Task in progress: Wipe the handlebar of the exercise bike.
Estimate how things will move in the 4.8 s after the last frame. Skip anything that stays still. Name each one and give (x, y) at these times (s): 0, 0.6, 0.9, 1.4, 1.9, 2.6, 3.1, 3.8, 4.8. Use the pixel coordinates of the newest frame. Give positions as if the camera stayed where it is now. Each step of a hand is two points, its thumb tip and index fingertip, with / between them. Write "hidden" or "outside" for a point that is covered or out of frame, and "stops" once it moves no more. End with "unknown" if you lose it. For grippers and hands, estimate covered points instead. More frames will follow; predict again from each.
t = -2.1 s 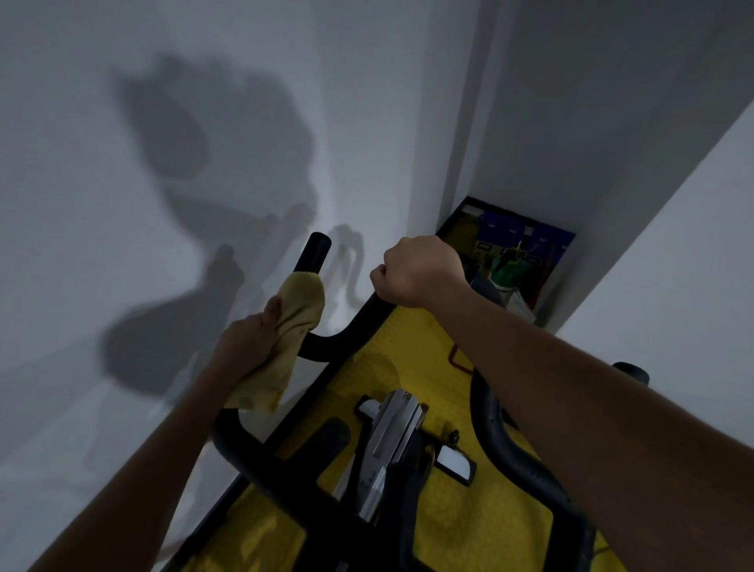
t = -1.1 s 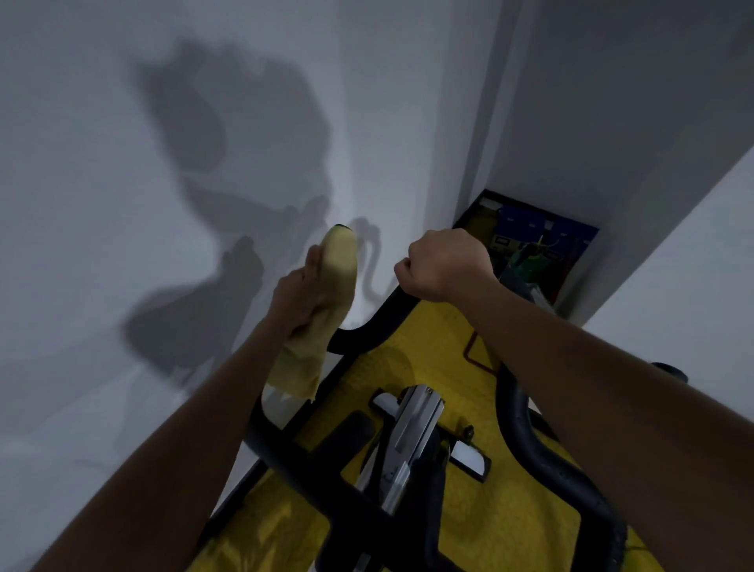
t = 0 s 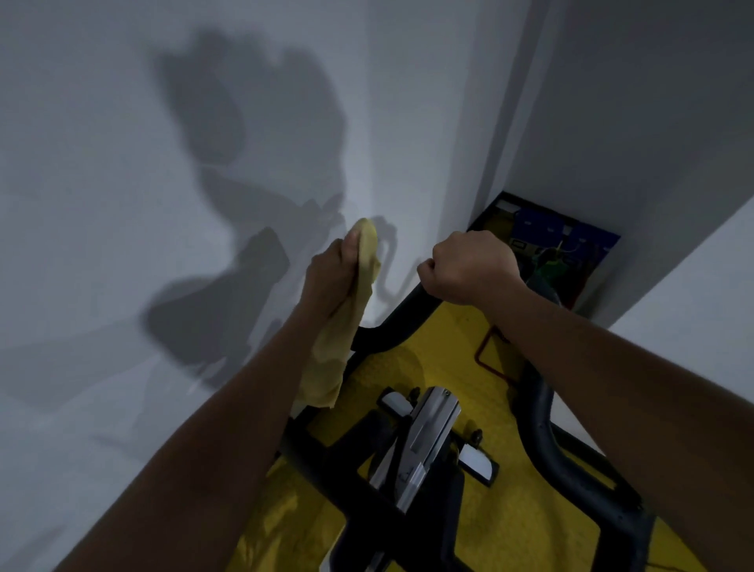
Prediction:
yellow cleaning cloth: (344, 316) (306, 362) (300, 376) (301, 393) (296, 389) (306, 413) (307, 414) (336, 445) (352, 449)
left hand: (355, 231)/(357, 261) (295, 327)/(289, 350) (285, 334)/(277, 383) (280, 344)/(273, 393) (271, 357)/(257, 397) (276, 397)/(275, 424) (272, 395)/(274, 418) (300, 457)/(293, 462) (359, 470)/(309, 453)
right hand: (429, 253)/(459, 279) (427, 253)/(459, 279) (428, 255)/(459, 278) (419, 257)/(458, 281) (418, 255)/(450, 278) (386, 308)/(431, 301) (385, 327)/(419, 311) (389, 329)/(425, 310) (397, 343)/(420, 315)

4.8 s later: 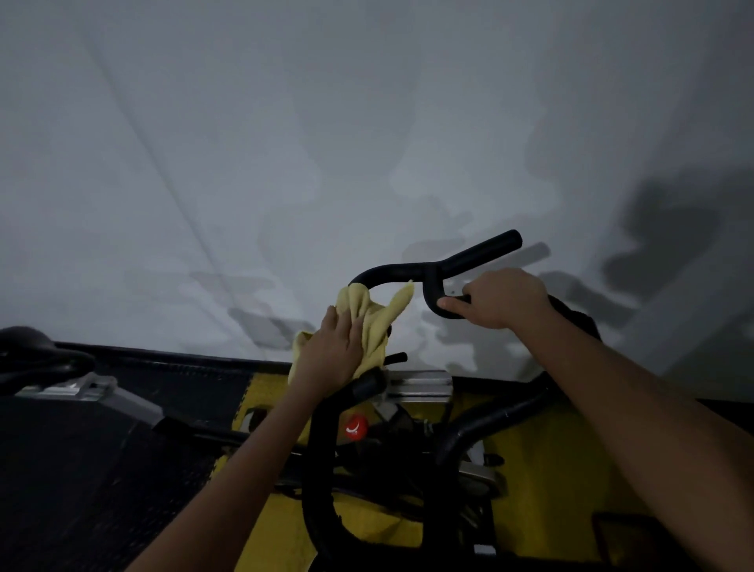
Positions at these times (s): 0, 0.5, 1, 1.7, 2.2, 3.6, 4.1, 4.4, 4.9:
yellow cleaning cloth: (363, 328) (349, 375) (353, 383) (353, 400) (348, 383) (346, 363) (338, 349) (354, 361) (339, 346)
left hand: (354, 336)/(346, 306) (360, 381)/(360, 352) (388, 346)/(368, 387) (346, 371)/(323, 342) (314, 313)/(328, 320) (398, 309)/(376, 324) (391, 316)/(382, 334) (402, 318)/(382, 330) (394, 326)/(383, 337)

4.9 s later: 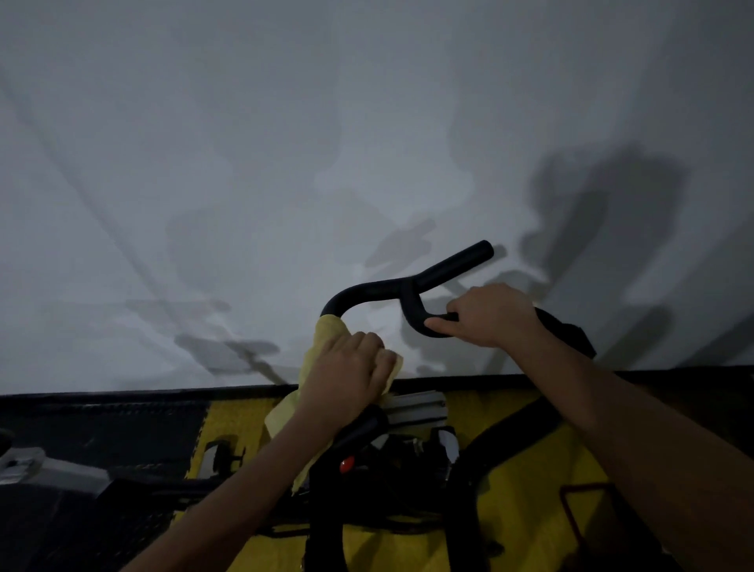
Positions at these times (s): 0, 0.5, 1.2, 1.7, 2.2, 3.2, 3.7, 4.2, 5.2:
yellow cleaning cloth: (328, 383) (336, 395) (339, 392) (341, 401) (343, 395) (326, 389) (343, 394) (343, 396) (341, 389)
left hand: (387, 355)/(374, 367) (393, 349)/(374, 361) (392, 353)/(376, 355) (388, 341)/(361, 359) (387, 348)/(376, 365) (392, 348)/(373, 358) (393, 341)/(377, 356) (392, 348)/(374, 359) (397, 355)/(386, 363)

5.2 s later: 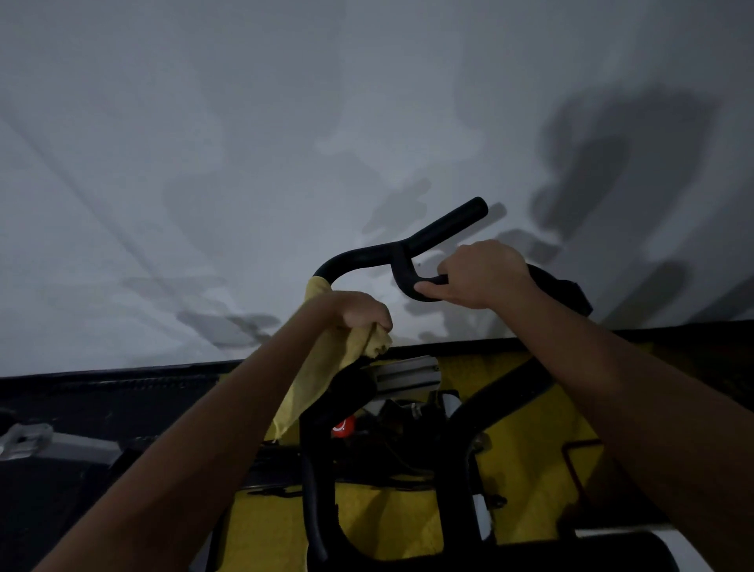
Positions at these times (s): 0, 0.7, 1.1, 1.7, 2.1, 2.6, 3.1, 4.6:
yellow cleaning cloth: (330, 357) (321, 337) (328, 312) (323, 333) (331, 288) (314, 332) (327, 299) (313, 358)
left hand: (387, 321)/(376, 330) (323, 291)/(321, 278) (328, 277)/(318, 285) (312, 305)/(312, 319) (329, 273)/(317, 284) (308, 337)/(294, 321) (319, 295)/(314, 300) (316, 372)/(325, 353)

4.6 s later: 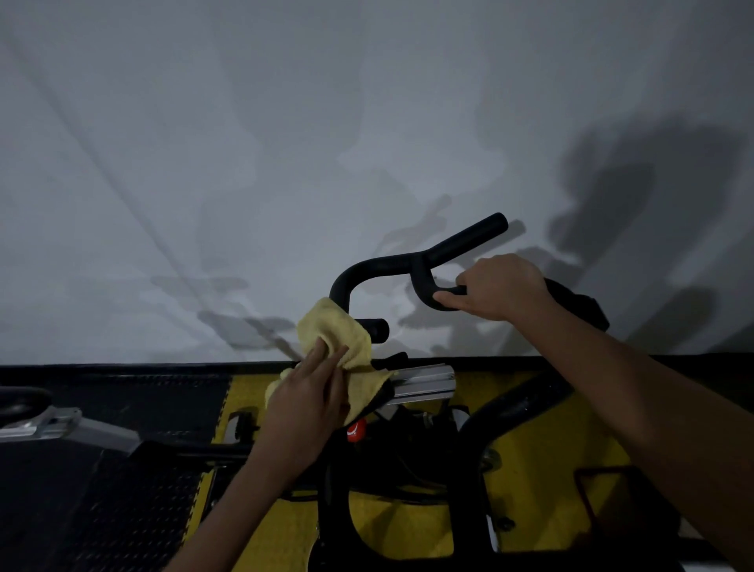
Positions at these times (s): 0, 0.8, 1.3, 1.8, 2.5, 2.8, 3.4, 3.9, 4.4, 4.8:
yellow cleaning cloth: (336, 356) (368, 256) (502, 276) (484, 327) (496, 323) (464, 315) (514, 316) (453, 318) (497, 322) (523, 316)
left hand: (339, 370)/(347, 352) (329, 176)/(355, 185) (403, 225)/(407, 227) (354, 284)/(345, 271) (350, 301)/(339, 291) (348, 300)/(337, 292) (353, 300)/(346, 295) (349, 300)/(339, 291) (351, 300)/(344, 296) (355, 298)/(352, 307)
right hand: (435, 292)/(481, 297) (386, 239)/(378, 231) (499, 227)/(512, 183) (452, 310)/(469, 278) (479, 316)/(495, 285) (438, 317)/(454, 284) (523, 302)/(544, 284) (416, 298)/(440, 278) (489, 289)/(522, 277) (549, 294)/(558, 282)

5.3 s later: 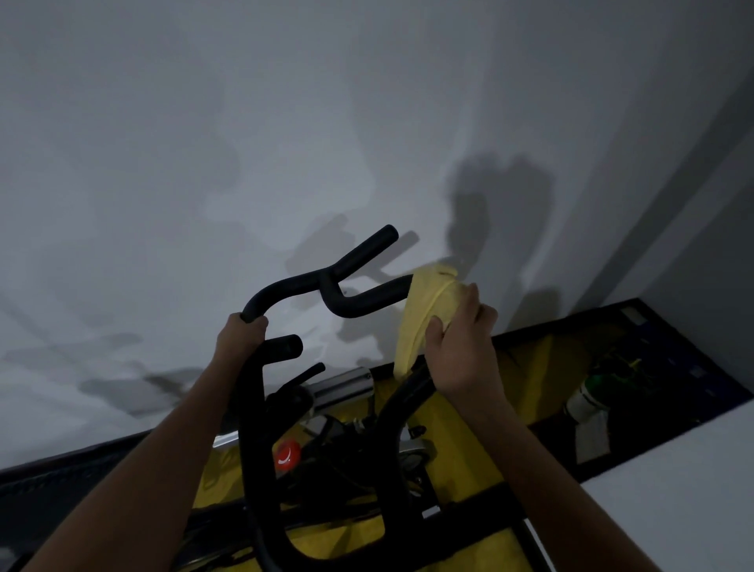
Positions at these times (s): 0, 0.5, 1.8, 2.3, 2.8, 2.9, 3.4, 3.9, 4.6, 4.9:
yellow cleaning cloth: (428, 309) (434, 320) (417, 373) (420, 355) (397, 415) (405, 387) (401, 398) (393, 437) (380, 444) (401, 423)
left hand: (261, 324)/(260, 331) (261, 330)/(246, 320) (287, 306)/(293, 322) (315, 332)/(281, 360) (307, 330)/(281, 362) stops
right hand: (437, 317)/(474, 285) (429, 341)/(477, 322) (417, 352)/(437, 359) (441, 317)/(450, 335) (383, 372)/(401, 399) (424, 330)/(432, 354) (408, 352)/(411, 367) (395, 367)/(407, 396) (398, 367)/(394, 408) (467, 350)/(435, 371)

